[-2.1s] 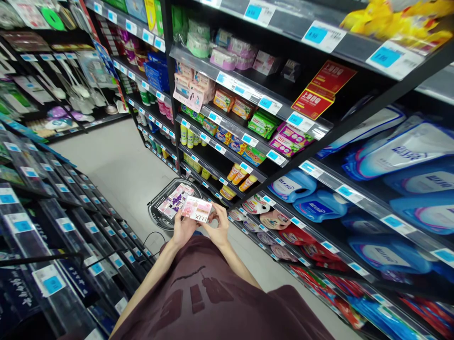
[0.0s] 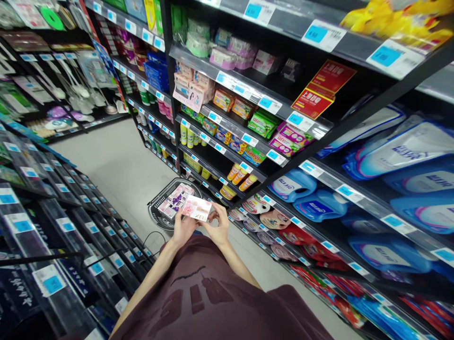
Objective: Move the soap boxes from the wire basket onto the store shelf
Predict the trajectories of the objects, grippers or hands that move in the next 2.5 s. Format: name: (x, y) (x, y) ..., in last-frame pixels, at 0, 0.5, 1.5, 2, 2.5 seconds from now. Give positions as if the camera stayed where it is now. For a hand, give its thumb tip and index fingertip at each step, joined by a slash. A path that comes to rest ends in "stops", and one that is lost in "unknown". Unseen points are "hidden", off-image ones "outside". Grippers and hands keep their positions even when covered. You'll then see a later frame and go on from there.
left hand: (182, 207)/(204, 206) (182, 207)/(203, 206) (185, 211)/(200, 204) (206, 222)/(192, 199) (202, 218)/(187, 199)
right hand: (201, 220)/(211, 204) (201, 219)/(211, 204) (203, 219)/(211, 203) (210, 219)/(202, 209) (209, 213)/(201, 212)

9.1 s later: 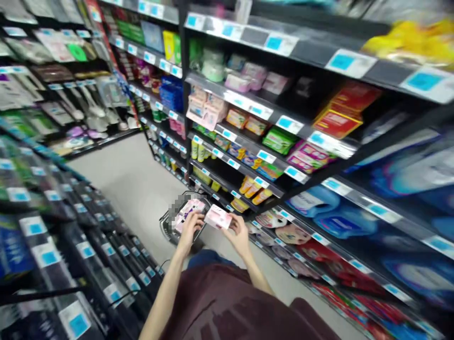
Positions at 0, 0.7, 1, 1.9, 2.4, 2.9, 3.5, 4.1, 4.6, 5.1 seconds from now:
pink and white LUX soap box: (219, 218) (242, 233) (248, 238) (264, 258) (253, 254) (230, 244) (226, 241) (210, 247) (203, 249) (203, 248)
left hand: (199, 213)/(202, 210) (234, 235)/(228, 216) (238, 245)/(233, 219) (256, 280)/(259, 247) (243, 268)/(250, 242) (220, 245)/(232, 234) (220, 246)/(218, 232) (222, 250)/(208, 228) (220, 259)/(214, 239) (220, 258)/(209, 230)
right hand: (223, 226)/(229, 213) (257, 249)/(256, 224) (263, 256)/(261, 228) (281, 265)/(275, 243) (251, 261)/(264, 243) (241, 259)/(249, 235) (243, 258)/(248, 238) (242, 257)/(244, 240) (240, 257)/(239, 241) (238, 256)/(237, 242)

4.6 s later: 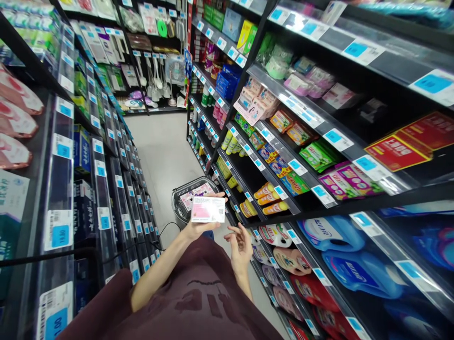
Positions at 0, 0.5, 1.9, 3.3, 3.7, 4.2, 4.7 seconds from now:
pink and white LUX soap box: (208, 210) (207, 209) (227, 217) (243, 220) (243, 220) (242, 220) (239, 219)
left hand: (219, 222)/(219, 208) (219, 223)/(217, 199) (219, 216)/(227, 202) (229, 229)/(236, 211) stops
right hand: (233, 235)/(238, 224) (232, 234)/(236, 223) (234, 230)/(231, 224) (253, 226)/(233, 218) (255, 226)/(234, 218) (253, 226)/(234, 219) (250, 226)/(235, 221)

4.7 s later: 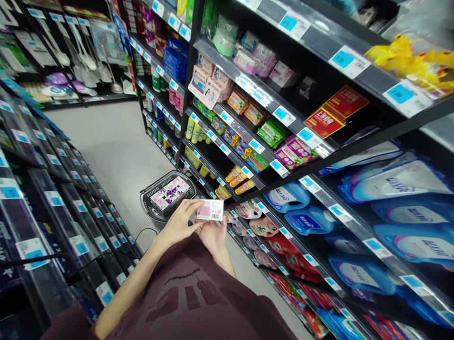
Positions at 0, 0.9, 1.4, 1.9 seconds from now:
pink and white LUX soap box: (210, 210) (201, 209) (191, 206) (194, 204)
left hand: (201, 220)/(206, 203) (192, 214)/(194, 196) (182, 210)/(190, 196) (184, 207)/(192, 196)
right hand: (222, 213)/(207, 211) (217, 213)/(213, 207) (205, 216)/(205, 207) (201, 212)/(203, 202)

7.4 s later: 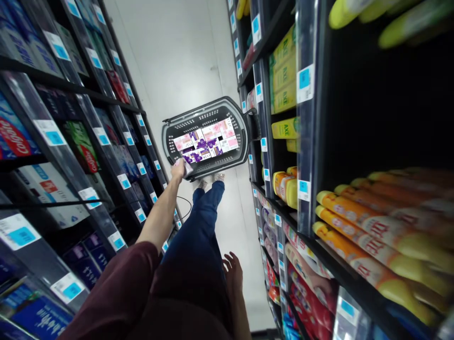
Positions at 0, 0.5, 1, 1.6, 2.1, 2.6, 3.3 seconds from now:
pink and white LUX soap box: (187, 167) (172, 199) (136, 276) (150, 329) outside outside outside
right hand: (233, 257)/(233, 255) (222, 259)/(222, 242) unknown

